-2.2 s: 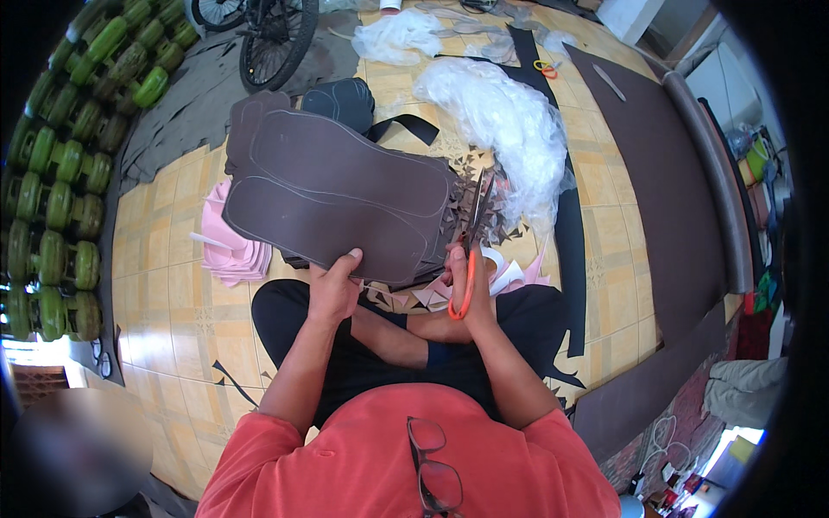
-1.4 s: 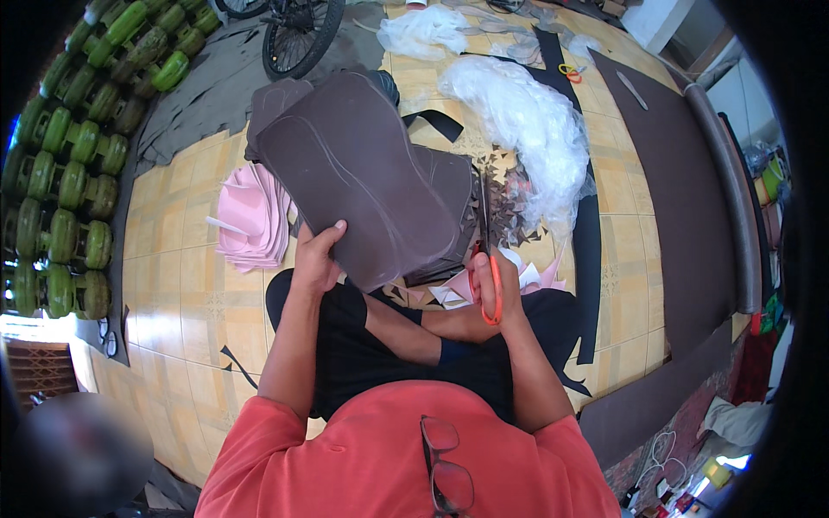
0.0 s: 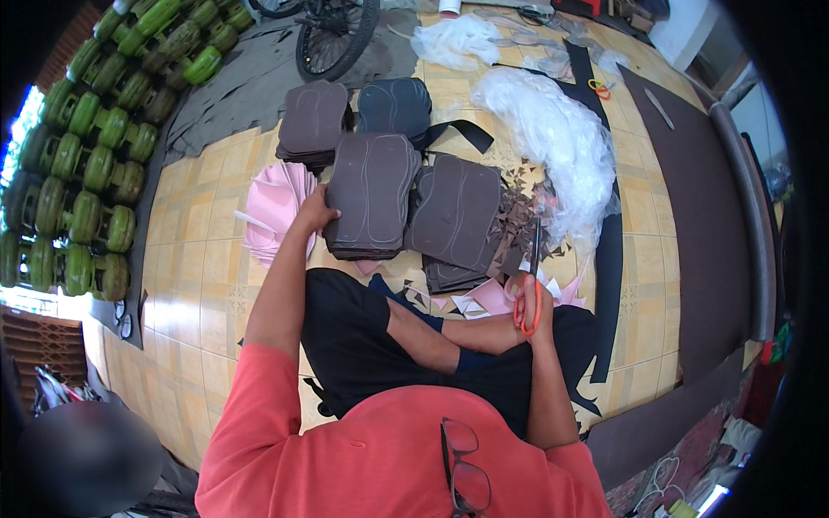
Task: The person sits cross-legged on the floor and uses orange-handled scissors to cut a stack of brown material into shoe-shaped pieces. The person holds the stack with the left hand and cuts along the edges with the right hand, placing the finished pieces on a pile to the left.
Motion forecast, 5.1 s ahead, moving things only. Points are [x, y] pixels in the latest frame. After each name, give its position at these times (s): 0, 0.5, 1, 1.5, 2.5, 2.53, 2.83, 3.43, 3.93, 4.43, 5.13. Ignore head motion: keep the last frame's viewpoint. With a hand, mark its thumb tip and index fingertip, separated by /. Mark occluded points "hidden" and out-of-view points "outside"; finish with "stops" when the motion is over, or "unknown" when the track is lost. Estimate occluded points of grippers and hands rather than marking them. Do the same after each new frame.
orange-handled scissors: [534, 275] [529, 274] [526, 270] [567, 268] [513, 274] [513, 273] [527, 267] [533, 259] [547, 255] [517, 270] [513, 265]
brown sheet with sole outlines: [370, 190] [418, 186] stops
brown sheet with sole outlines: [455, 210] [455, 210] [461, 210] [444, 167] [409, 173] [407, 171] [422, 188] [442, 260] [434, 268] [416, 202] [405, 190]
left hand: [342, 207]/[330, 185] [399, 213]/[392, 189] [440, 226]/[426, 205] [429, 208]/[422, 183] [401, 224]/[383, 186] [397, 222]/[380, 185] [383, 228]/[384, 190] [383, 273]/[404, 234] [384, 264]/[402, 235] [440, 257]/[431, 231] [402, 245]/[396, 219]
right hand: [533, 277]/[521, 297] [526, 275]/[517, 295] [524, 272]/[514, 291] [556, 267]/[561, 280] [500, 270]/[500, 283] [499, 275]/[500, 289] [518, 270]/[512, 277] [518, 260]/[530, 267] [532, 264]/[526, 275] [487, 275]/[487, 281] [498, 267]/[506, 274]

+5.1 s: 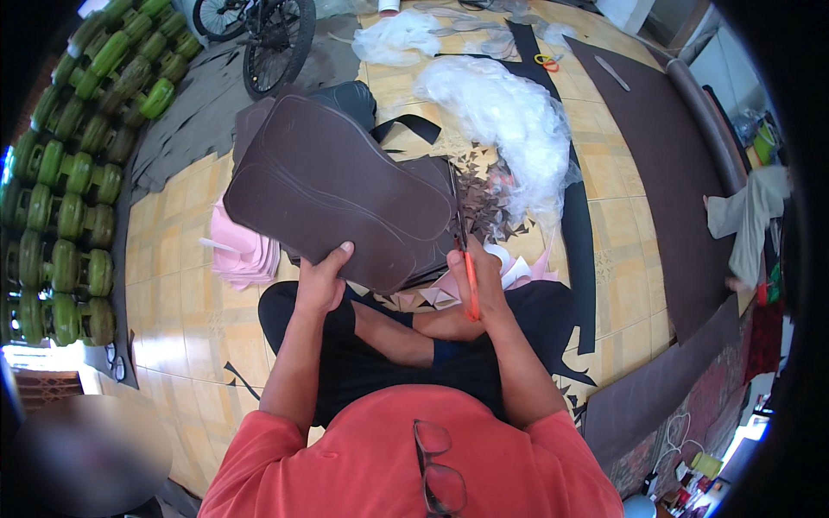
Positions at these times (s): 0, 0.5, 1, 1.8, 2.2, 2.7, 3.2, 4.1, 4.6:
orange-handled scissors: [465, 247] [473, 241] [477, 248] [483, 258] [480, 257] [481, 254] [490, 252] [463, 251] [482, 247]
brown sheet with sole outlines: [339, 192] [377, 249] [383, 264] [319, 197] stops
brown sheet with sole outlines: hidden hidden [414, 214] [414, 214] [414, 214] [415, 213] [414, 155] [335, 186] [384, 232]
left hand: [349, 246]/[341, 222] [340, 261]/[339, 241] [342, 271]/[348, 248] [294, 221]/[287, 214] [345, 213]/[338, 198] [411, 244]/[383, 226] [392, 188]/[383, 179] [341, 235]/[338, 214] [344, 259]/[351, 237]
right hand: [449, 252]/[460, 258] [463, 245]/[467, 248] [463, 250]/[466, 252] [475, 263]/[476, 285] [474, 262]/[476, 277] [474, 257]/[474, 274] [484, 252]/[478, 271] [448, 254]/[457, 265] [468, 252]/[478, 263]

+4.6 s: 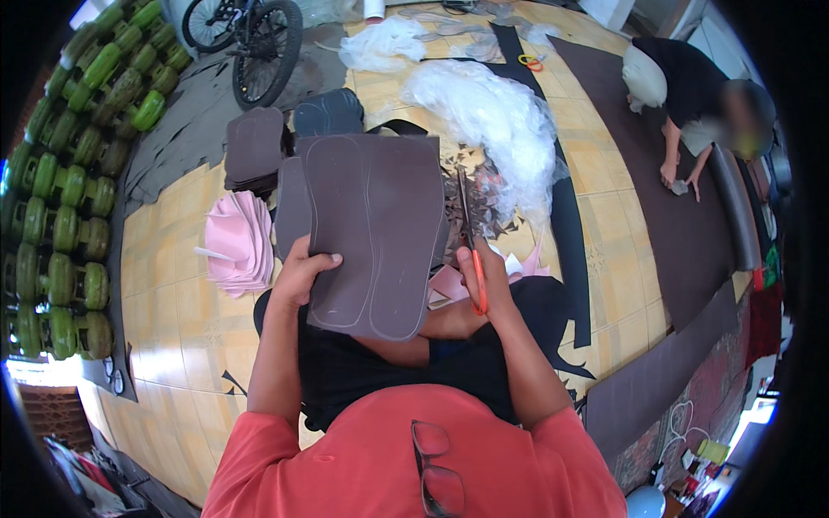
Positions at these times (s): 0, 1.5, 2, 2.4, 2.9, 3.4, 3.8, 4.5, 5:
orange-handled scissors: [471, 245] [470, 256] [464, 248] [462, 257] [458, 261] [473, 249] [474, 245] [478, 252] [473, 252]
brown sheet with sole outlines: [374, 233] [339, 198] [341, 200] [338, 186] [340, 186] [358, 220] [384, 270] [314, 206] [318, 203]
left hand: [337, 261]/[343, 240] [345, 243]/[334, 219] [342, 249]/[334, 223] [328, 225]/[321, 200] [329, 224]/[322, 202] [334, 246]/[333, 224] [344, 280]/[348, 253] [286, 220]/[277, 215] [311, 210]/[299, 198]
right hand: [458, 250]/[469, 260] [456, 259]/[455, 261] [446, 251]/[460, 251] [452, 265]/[452, 270] [449, 266]/[448, 275] [465, 251]/[459, 259] [459, 248]/[469, 246] [475, 257]/[474, 280] [468, 257]/[469, 278]

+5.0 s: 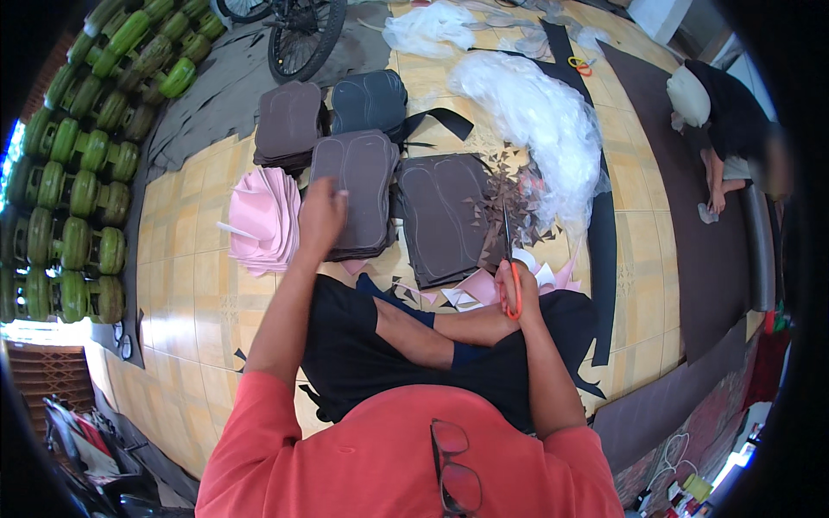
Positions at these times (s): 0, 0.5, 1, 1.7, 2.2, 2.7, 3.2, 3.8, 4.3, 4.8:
orange-handled scissors: [509, 258] [510, 256] [514, 254] [496, 247] [493, 261] [518, 248] [520, 257] [508, 265] [501, 256] [491, 266]
brown sheet with sole outlines: [444, 215] [442, 212] [460, 165] [392, 183] [376, 167] [425, 250] [411, 259] [400, 222] [388, 200] [382, 189]
left hand: [344, 195]/[333, 181] [437, 254]/[408, 235] [434, 192]/[424, 192] [401, 243]/[397, 217] [371, 218]/[362, 187] [376, 271]/[386, 232] [358, 276]/[377, 242] [428, 271]/[420, 239] [386, 248]/[379, 220] [370, 231]/[363, 203]
right hand: [503, 262]/[501, 283] [503, 260]/[500, 279] [508, 255]/[500, 277] [481, 252]/[488, 257] [485, 269]/[489, 278] [506, 250]/[512, 255] [507, 259]/[512, 272] [475, 277]/[473, 270] [491, 259]/[492, 253] [483, 271]/[481, 278]

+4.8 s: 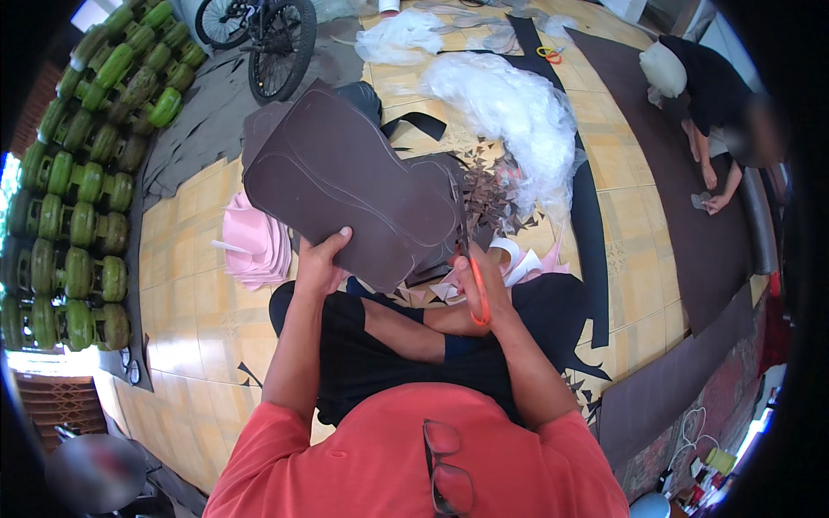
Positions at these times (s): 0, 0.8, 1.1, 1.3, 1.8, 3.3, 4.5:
orange-handled scissors: [468, 254] [484, 238] [486, 245] [485, 243] [495, 246] [498, 240] [491, 246]
brown sheet with sole outlines: [352, 189] [400, 265] [397, 268] [379, 263] [329, 207] [328, 200] [328, 200]
brown sheet with sole outlines: hidden [427, 164] [427, 164] [427, 164] [427, 164] [454, 184] [367, 211]
left hand: [348, 231]/[340, 206] [365, 275]/[366, 248] [359, 277]/[365, 249] [346, 271]/[356, 246] [295, 230]/[289, 222] [407, 206]/[393, 203] [354, 250]/[354, 227]
right hand: [459, 259]/[461, 267] [469, 241]/[478, 243] [472, 244]/[477, 250] [475, 248]/[479, 259] [489, 249]/[489, 272] [490, 240]/[486, 262] [480, 249]/[479, 259]

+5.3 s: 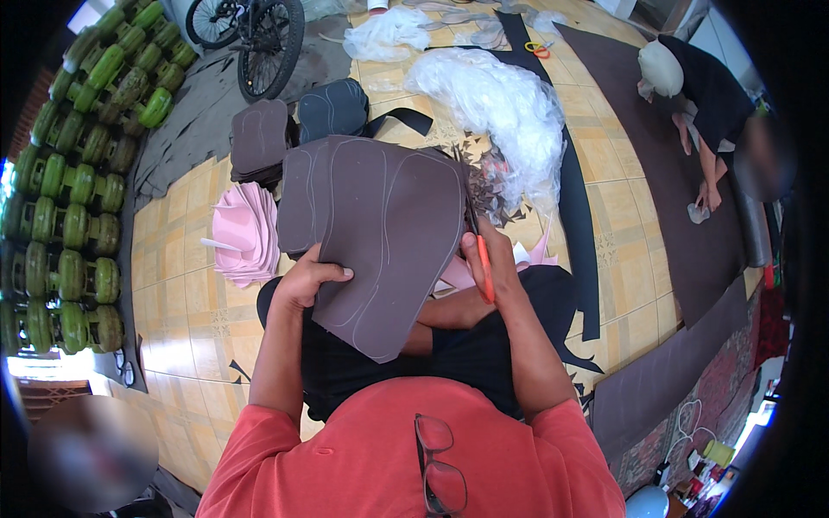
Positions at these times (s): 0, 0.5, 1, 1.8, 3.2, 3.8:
orange-handled scissors: [477, 233] [495, 222] [464, 242] [473, 242] [482, 245] [478, 239]
brown sheet with sole outlines: [385, 243] [379, 270] [352, 205] [329, 183] [315, 197] [317, 193]
left hand: [347, 275]/[353, 244] [332, 280]/[344, 259] [374, 248]/[366, 226] [325, 224]/[318, 200] [287, 207]/[284, 201] [409, 235]/[382, 218]
right hand: [461, 232]/[472, 236] [479, 236]/[474, 242] [436, 251]/[438, 256] [460, 246]/[464, 258] [475, 250]/[478, 269] [471, 242]/[474, 261]

